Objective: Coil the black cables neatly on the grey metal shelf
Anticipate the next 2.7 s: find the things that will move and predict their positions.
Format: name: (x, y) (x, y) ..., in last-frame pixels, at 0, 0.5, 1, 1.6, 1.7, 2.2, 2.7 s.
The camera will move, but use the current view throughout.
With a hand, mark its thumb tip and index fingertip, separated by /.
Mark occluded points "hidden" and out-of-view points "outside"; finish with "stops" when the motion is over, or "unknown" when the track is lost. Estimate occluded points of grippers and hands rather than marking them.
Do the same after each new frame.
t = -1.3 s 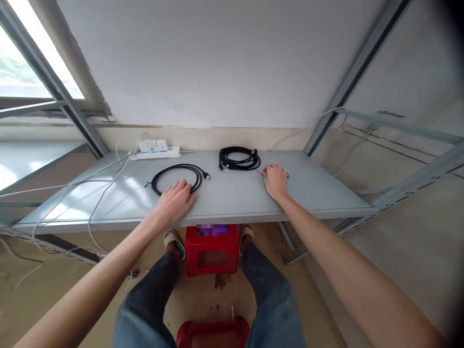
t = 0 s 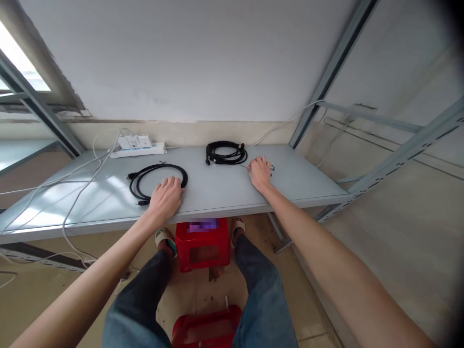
thin black cable coil: (159, 183) (167, 175) stops
black twist tie: hidden hidden (252, 156) (267, 153) (269, 153) (274, 154) (278, 154)
right hand: (251, 166)/(249, 168) (254, 165)/(250, 163) (258, 163)/(252, 160) (268, 159)/(267, 160) (271, 158)/(269, 160) (273, 155)/(272, 159) (279, 151)/(277, 159)

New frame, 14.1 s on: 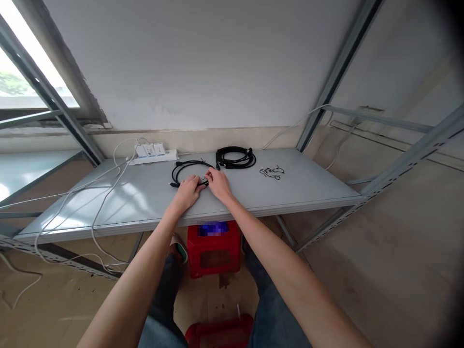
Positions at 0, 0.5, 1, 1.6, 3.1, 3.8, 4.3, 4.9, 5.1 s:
left hand: (203, 185)/(201, 187) (202, 186)/(202, 186) (201, 188)/(203, 176) (197, 183)/(199, 181) (190, 189)/(199, 182) (192, 188)/(197, 184) (194, 186)/(197, 186) stops
right hand: (207, 177)/(204, 179) (209, 172)/(206, 176) (204, 176)/(202, 181) (208, 182)/(199, 180) (209, 182)/(200, 177) (207, 183)/(198, 179) (202, 184)/(196, 184) stops

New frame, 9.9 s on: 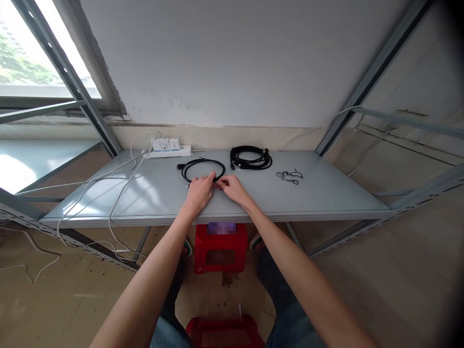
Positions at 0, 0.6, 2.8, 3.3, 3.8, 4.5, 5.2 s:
right hand: (217, 183)/(215, 189) (218, 185)/(217, 189) (222, 232)/(226, 229) (222, 234)/(217, 226) (254, 212)/(247, 221) (215, 184)/(215, 182) (222, 182)/(215, 182)

